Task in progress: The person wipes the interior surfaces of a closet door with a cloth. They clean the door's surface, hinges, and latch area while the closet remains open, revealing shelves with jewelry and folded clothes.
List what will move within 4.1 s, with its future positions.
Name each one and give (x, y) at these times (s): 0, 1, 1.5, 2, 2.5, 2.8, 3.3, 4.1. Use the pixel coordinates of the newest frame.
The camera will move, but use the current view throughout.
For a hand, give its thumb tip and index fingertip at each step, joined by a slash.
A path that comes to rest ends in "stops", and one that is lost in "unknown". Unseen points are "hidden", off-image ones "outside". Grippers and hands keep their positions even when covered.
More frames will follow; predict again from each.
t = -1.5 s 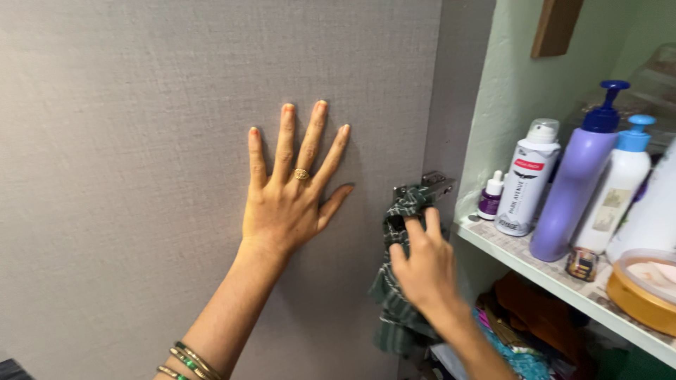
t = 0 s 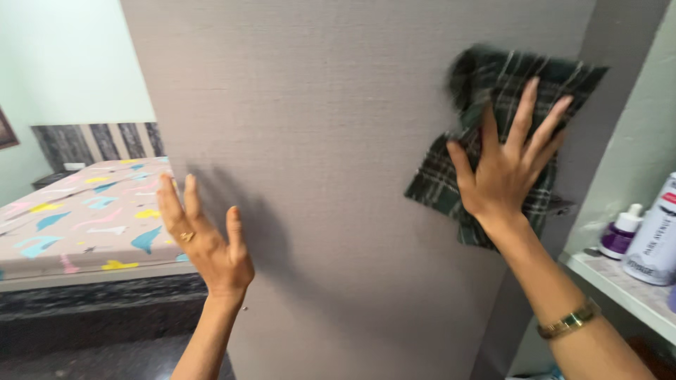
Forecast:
dark green plaid cloth: (502, 142) (284, 292) (240, 237) (233, 164) (237, 244) (239, 244) (371, 195) (443, 242)
left hand: (240, 207)/(195, 177) (168, 279)/(159, 252) (136, 281)/(175, 264) (110, 282)/(174, 263) (96, 279)/(166, 260) (100, 284)/(157, 267) (174, 288)/(160, 273) (311, 253)/(268, 222)
right hand: (440, 159)/(467, 108) (249, 315)/(243, 302) (202, 261)/(189, 247) (196, 159)/(165, 143) (207, 260)/(184, 256) (211, 271)/(183, 260) (331, 205)/(314, 183) (413, 259)/(403, 237)

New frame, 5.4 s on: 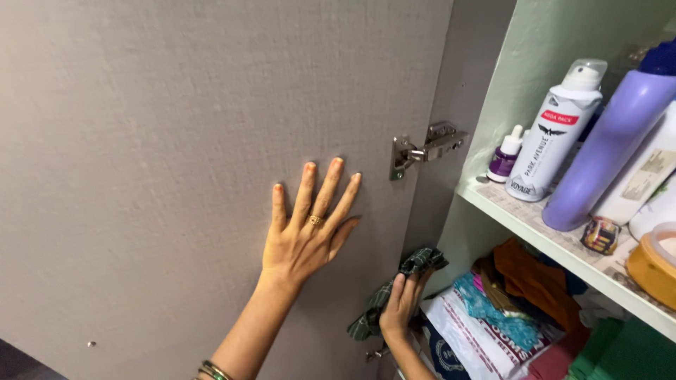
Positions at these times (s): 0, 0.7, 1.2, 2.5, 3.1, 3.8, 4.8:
dark green plaid cloth: (396, 290) (390, 325) (377, 268) (187, 325) (27, 313) outside (233, 348)
left hand: (356, 217)/(356, 175) (360, 226)/(362, 187) (308, 236)/(321, 200) outside outside outside outside
right hand: (402, 270)/(420, 252) (405, 293)/(421, 280) (350, 283)/(354, 261) (164, 350)/(142, 335) outside outside (224, 360)/(196, 376)

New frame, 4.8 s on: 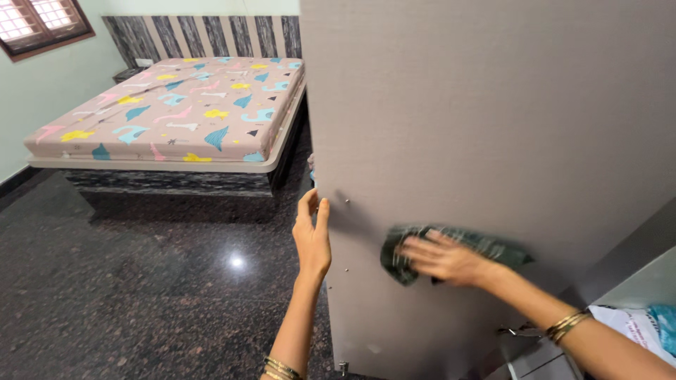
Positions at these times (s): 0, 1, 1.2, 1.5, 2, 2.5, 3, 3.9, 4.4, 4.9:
dark green plaid cloth: (446, 253) (634, 218) (585, 297) (658, 254) (558, 326) (590, 296) (618, 268) (442, 259) (460, 243) (416, 271)
left hand: (325, 200)/(317, 190) (520, 241)/(528, 199) (536, 268)/(573, 231) (508, 281)/(549, 249) (503, 279)/(538, 255) (500, 283)/(533, 258) (492, 286)/(528, 262) (317, 256)/(288, 224) (301, 244)/(295, 231) (321, 263)/(324, 261)
right hand: (434, 258)/(413, 257) (587, 225)/(630, 201) (559, 285)/(613, 277) (617, 258)/outside (584, 307)/(598, 320) (562, 296)/(595, 291) (583, 280)/(601, 266) (436, 269)/(416, 261) (435, 256)/(416, 240) (403, 288)/(395, 269)

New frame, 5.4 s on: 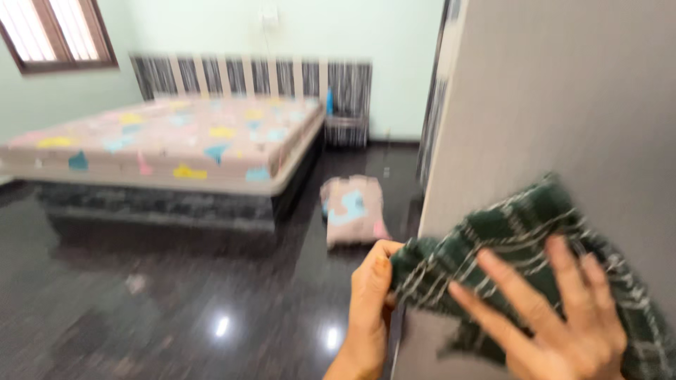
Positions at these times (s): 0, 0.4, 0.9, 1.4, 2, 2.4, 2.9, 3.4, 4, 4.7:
dark green plaid cloth: (528, 274) (518, 133) (496, 15) (511, 106) (502, 27) outside outside outside outside outside
left hand: (382, 253)/(411, 259) (360, 124)/(405, 126) (425, 180)/(401, 171) (411, 161)/(390, 148) (424, 168)/(405, 151) (416, 182)/(398, 166) (466, 121)/(426, 92) outside outside outside
right hand: (498, 304)/(463, 280) (451, 178)/(439, 126) (441, 75)/(413, 35) (462, 126)/(474, 73) (445, 70)/outside outside outside outside outside outside

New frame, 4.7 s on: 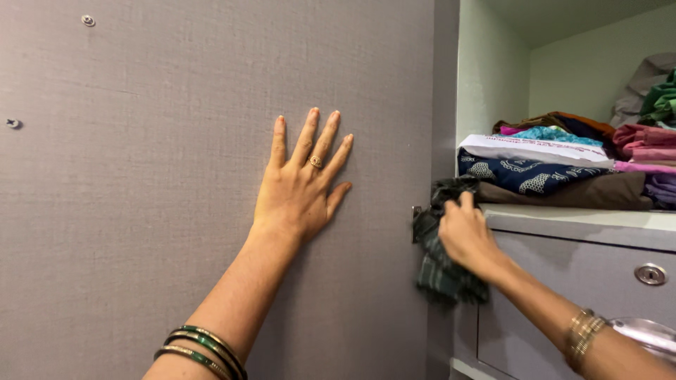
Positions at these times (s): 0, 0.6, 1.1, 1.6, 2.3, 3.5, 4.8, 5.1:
dark green plaid cloth: (449, 241) (431, 250) (425, 257) (448, 254) (439, 221) (363, 144) (149, 116) (63, 226)
left hand: (350, 185)/(351, 134) (347, 185)/(348, 135) (342, 186)/(343, 137) (337, 192)/(338, 144) (338, 200)/(337, 152) (156, 177)/(85, 118) (16, 267)/outside (21, 288)/outside
right hand: (443, 211)/(447, 213) (424, 214)/(433, 216) (414, 243)/(418, 223) (449, 235)/(447, 215) (444, 187)/(456, 171) (344, 155)/(344, 117) (91, 108)/(57, 55) (53, 254)/outside

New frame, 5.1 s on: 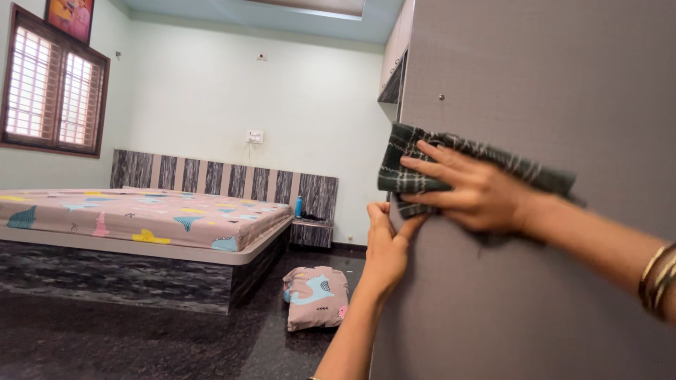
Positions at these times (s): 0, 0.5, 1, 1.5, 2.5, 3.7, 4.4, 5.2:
dark green plaid cloth: (459, 177) (475, 220) (506, 209) (661, 172) outside outside outside (599, 230)
left hand: (423, 214)/(395, 211) (398, 216)/(394, 213) (392, 202)/(398, 213) (444, 217)/(413, 207) (614, 211)/(625, 157) (660, 233)/(670, 179) (672, 243)/outside (432, 242)/(391, 206)
right hand: (444, 196)/(416, 190) (455, 243)/(434, 239) (475, 237)/(450, 225) (594, 173)/(598, 137) outside outside outside (544, 237)/(578, 196)

